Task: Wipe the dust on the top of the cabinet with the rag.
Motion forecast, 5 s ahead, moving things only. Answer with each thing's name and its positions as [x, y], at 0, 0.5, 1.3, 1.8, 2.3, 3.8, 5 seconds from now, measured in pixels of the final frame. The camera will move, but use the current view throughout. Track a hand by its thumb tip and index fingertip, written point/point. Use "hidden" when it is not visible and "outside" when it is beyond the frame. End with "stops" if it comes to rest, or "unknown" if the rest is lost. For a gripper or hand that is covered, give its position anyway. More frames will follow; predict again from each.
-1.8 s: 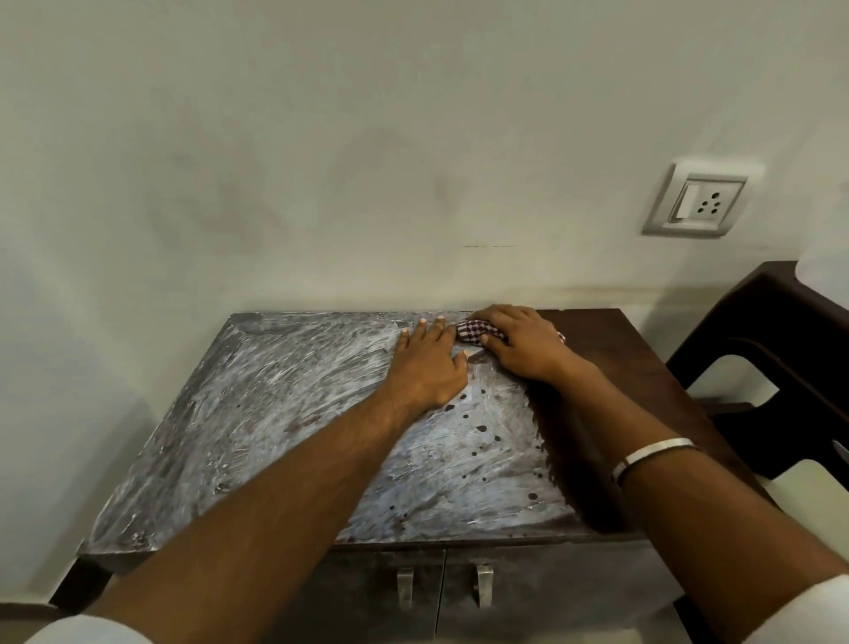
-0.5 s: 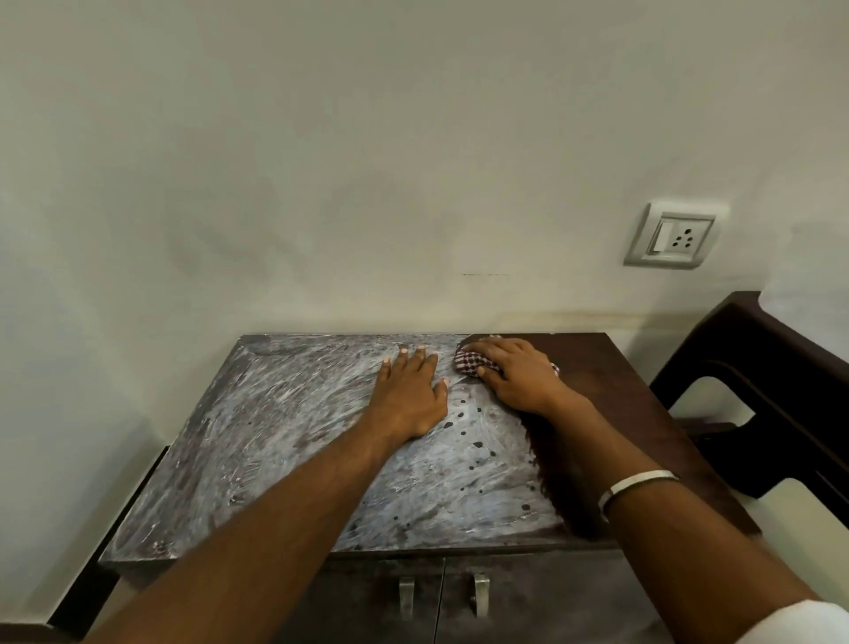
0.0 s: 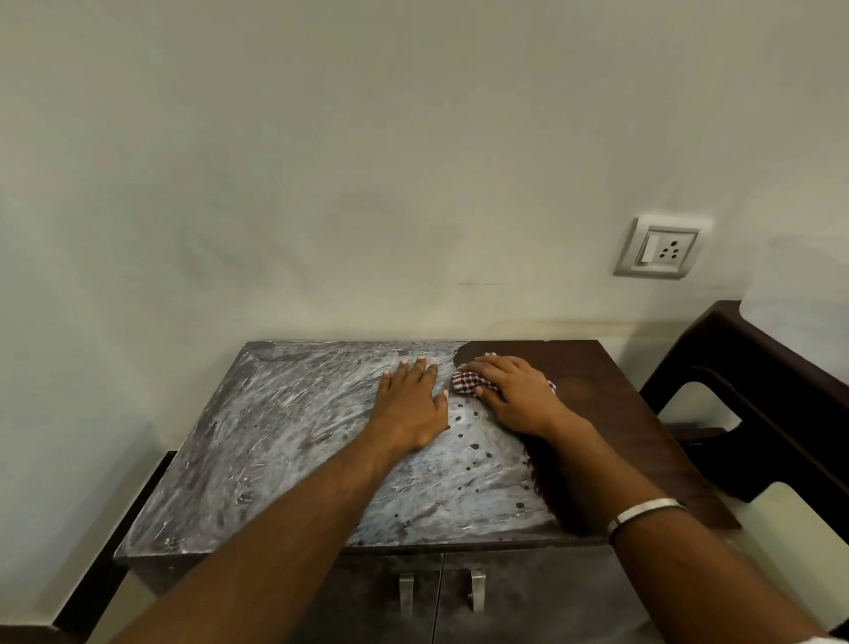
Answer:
checkered rag: [475, 382] [478, 396] [477, 410] [475, 427] [485, 445] [504, 491] [475, 512]
left hand: [444, 388]/[434, 358] [445, 393]/[433, 361] [444, 402]/[433, 367] [438, 411]/[426, 376] [438, 421]/[428, 386] [437, 445]/[428, 402] [362, 445]/[350, 405]
right hand: [476, 385]/[464, 362] [480, 400]/[467, 375] [478, 413]/[465, 387] [476, 429]/[462, 401] [486, 449]/[472, 418] [503, 498]/[484, 461] [477, 522]/[456, 482]

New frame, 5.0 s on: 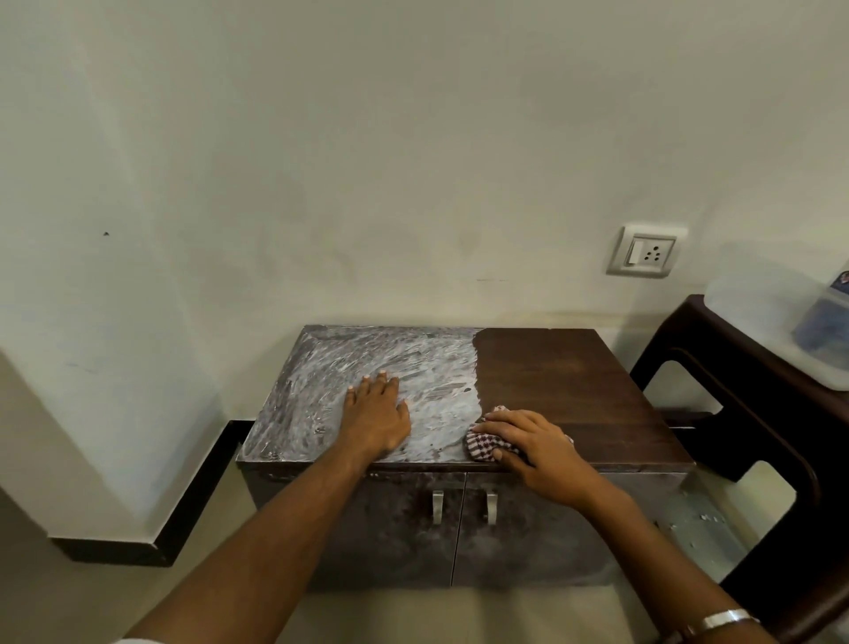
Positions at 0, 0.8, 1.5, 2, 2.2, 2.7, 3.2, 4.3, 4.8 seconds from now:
checkered rag: [490, 444] [479, 447] [460, 428] [467, 422] [462, 409] [462, 409] [469, 399] [460, 387] [462, 384]
left hand: [403, 398]/[392, 371] [388, 401]/[376, 373] [393, 392]/[382, 367] [394, 390]/[383, 365] [394, 390]/[383, 365] [400, 386]/[388, 361] [404, 383]/[394, 359] [413, 374]/[402, 351] [414, 371]/[404, 348]
right hand: [491, 449]/[475, 424] [480, 450]/[464, 427] [463, 431]/[447, 408] [469, 424]/[454, 401] [462, 411]/[450, 389] [463, 409]/[451, 386] [470, 400]/[459, 379] [462, 388]/[451, 367] [464, 384]/[453, 365]

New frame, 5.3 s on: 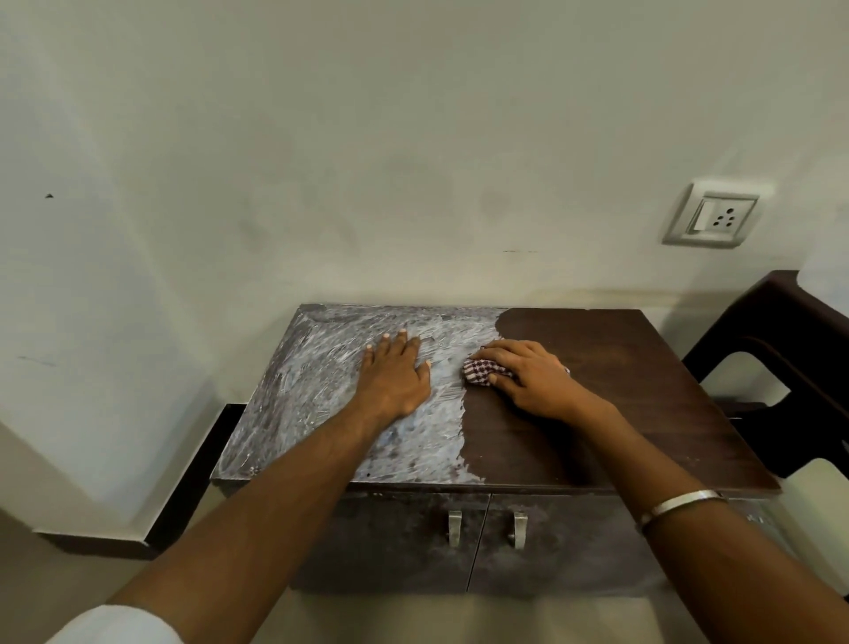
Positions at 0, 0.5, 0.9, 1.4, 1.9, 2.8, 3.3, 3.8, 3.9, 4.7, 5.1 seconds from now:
checkered rag: [487, 370] [488, 361] [485, 356] [477, 350] [475, 345] [473, 335] [474, 336] [481, 331] [486, 326] stops
left hand: [426, 359]/[415, 332] [427, 357]/[416, 330] [424, 353]/[413, 327] [423, 350]/[414, 326] [425, 347]/[414, 322] [431, 340]/[421, 316] [436, 337]/[427, 311] [436, 334]/[427, 310] stops
right hand: [488, 372]/[477, 347] [489, 364]/[477, 340] [486, 360]/[476, 337] [477, 351]/[468, 329] [476, 347]/[465, 325] [473, 336]/[465, 314] [475, 337]/[467, 316] [484, 331]/[475, 310] [487, 327]/[479, 307] stops

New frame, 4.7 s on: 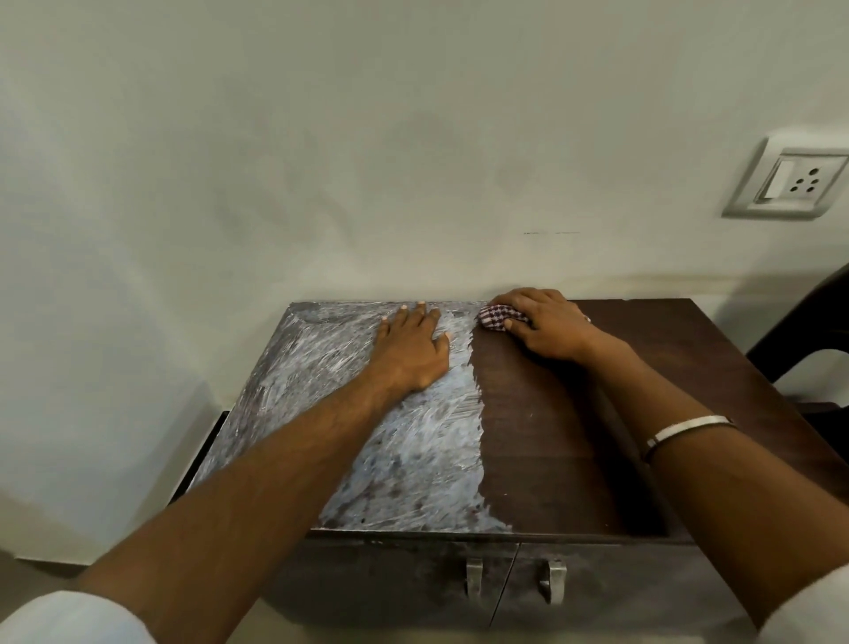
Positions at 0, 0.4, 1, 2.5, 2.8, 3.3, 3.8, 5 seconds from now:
checkered rag: [503, 317] [502, 317] [473, 313] [458, 336] [448, 342] [457, 362] [456, 368] [459, 413]
left hand: [445, 332]/[435, 304] [446, 329]/[436, 301] [442, 331]/[433, 302] [415, 344]/[405, 313] [416, 350]/[406, 317] [411, 361]/[399, 326] [408, 374]/[397, 339] [398, 396]/[388, 357]
right hand: [505, 319]/[496, 296] [504, 319]/[494, 296] [472, 314]/[466, 291] [457, 338]/[446, 313] [450, 346]/[436, 321] [457, 365]/[442, 337] [456, 372]/[441, 344] [458, 418]/[440, 386]

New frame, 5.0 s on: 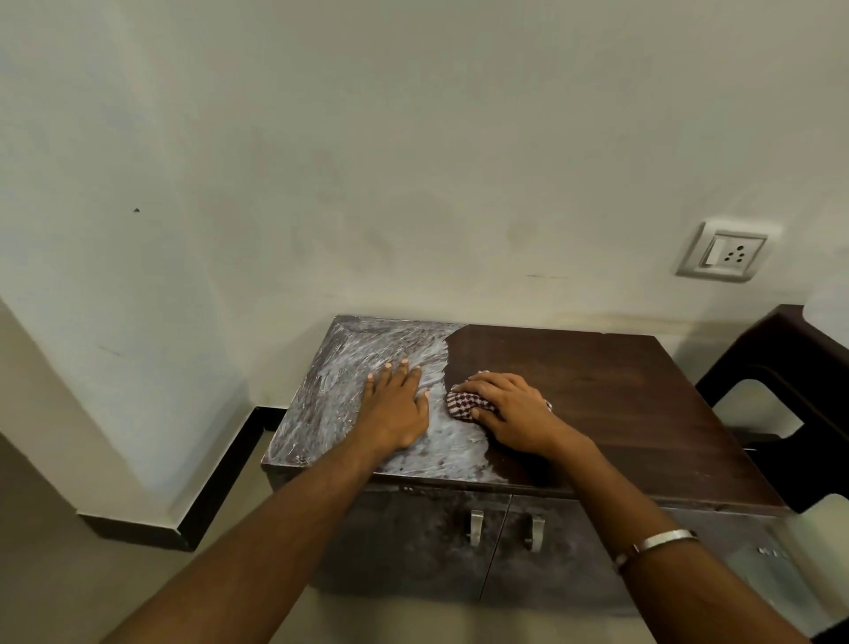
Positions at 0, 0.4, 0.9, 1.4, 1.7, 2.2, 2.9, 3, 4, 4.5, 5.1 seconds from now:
checkered rag: [471, 404] [472, 413] [468, 420] [466, 437] [475, 446] [463, 455] [441, 465] [437, 457] [413, 445] [421, 435] [427, 410]
left hand: [425, 389]/[416, 361] [425, 394]/[416, 365] [421, 405]/[412, 374] [419, 412]/[412, 379] [415, 418]/[408, 385] [409, 420]/[401, 386] [390, 420]/[382, 386] [388, 419]/[380, 386] [378, 408]/[371, 377] [379, 399]/[374, 369] [383, 392]/[379, 363]
right hand: [470, 407]/[457, 383] [472, 416]/[458, 392] [467, 423]/[454, 399] [465, 440]/[450, 413] [477, 451]/[459, 422] [464, 457]/[447, 427] [442, 468]/[421, 439] [438, 457]/[420, 427] [415, 446]/[398, 418] [423, 437]/[406, 410] [427, 410]/[415, 384]

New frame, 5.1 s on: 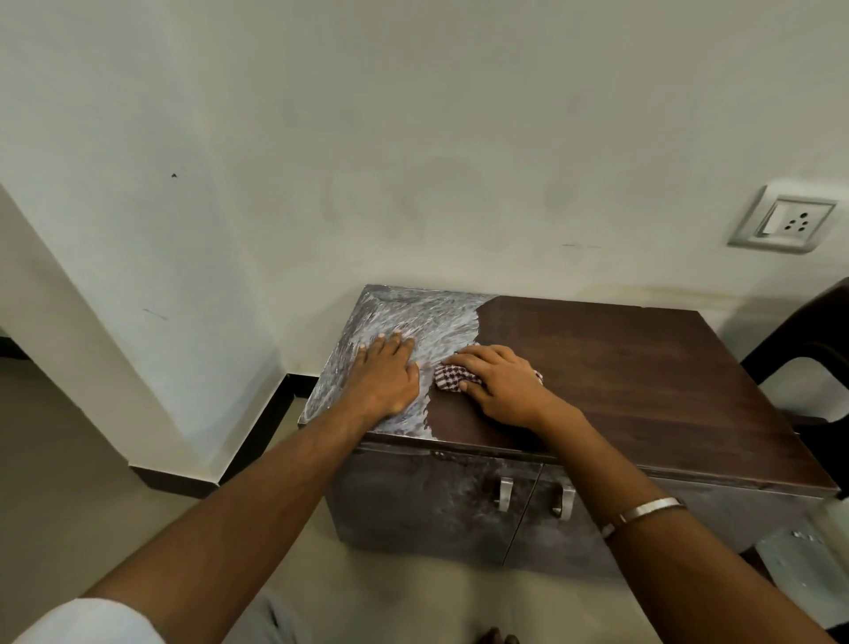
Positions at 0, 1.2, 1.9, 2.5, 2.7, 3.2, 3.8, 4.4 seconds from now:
checkered rag: [459, 378] [464, 358] [460, 349] [465, 335] [456, 333] [459, 329] [468, 321] [462, 307]
left hand: [415, 360]/[410, 332] [423, 346]/[417, 321] [426, 337]/[421, 312] [430, 330]/[425, 308] [434, 327]/[427, 306] [435, 321]/[430, 300] [436, 316]/[430, 296] [437, 311]/[433, 293]
right hand: [459, 379]/[446, 353] [465, 359]/[454, 336] [460, 349]/[449, 327] [465, 336]/[455, 316] [457, 335]/[447, 314] [460, 329]/[451, 309] [471, 321]/[461, 302] [462, 308]/[455, 291]

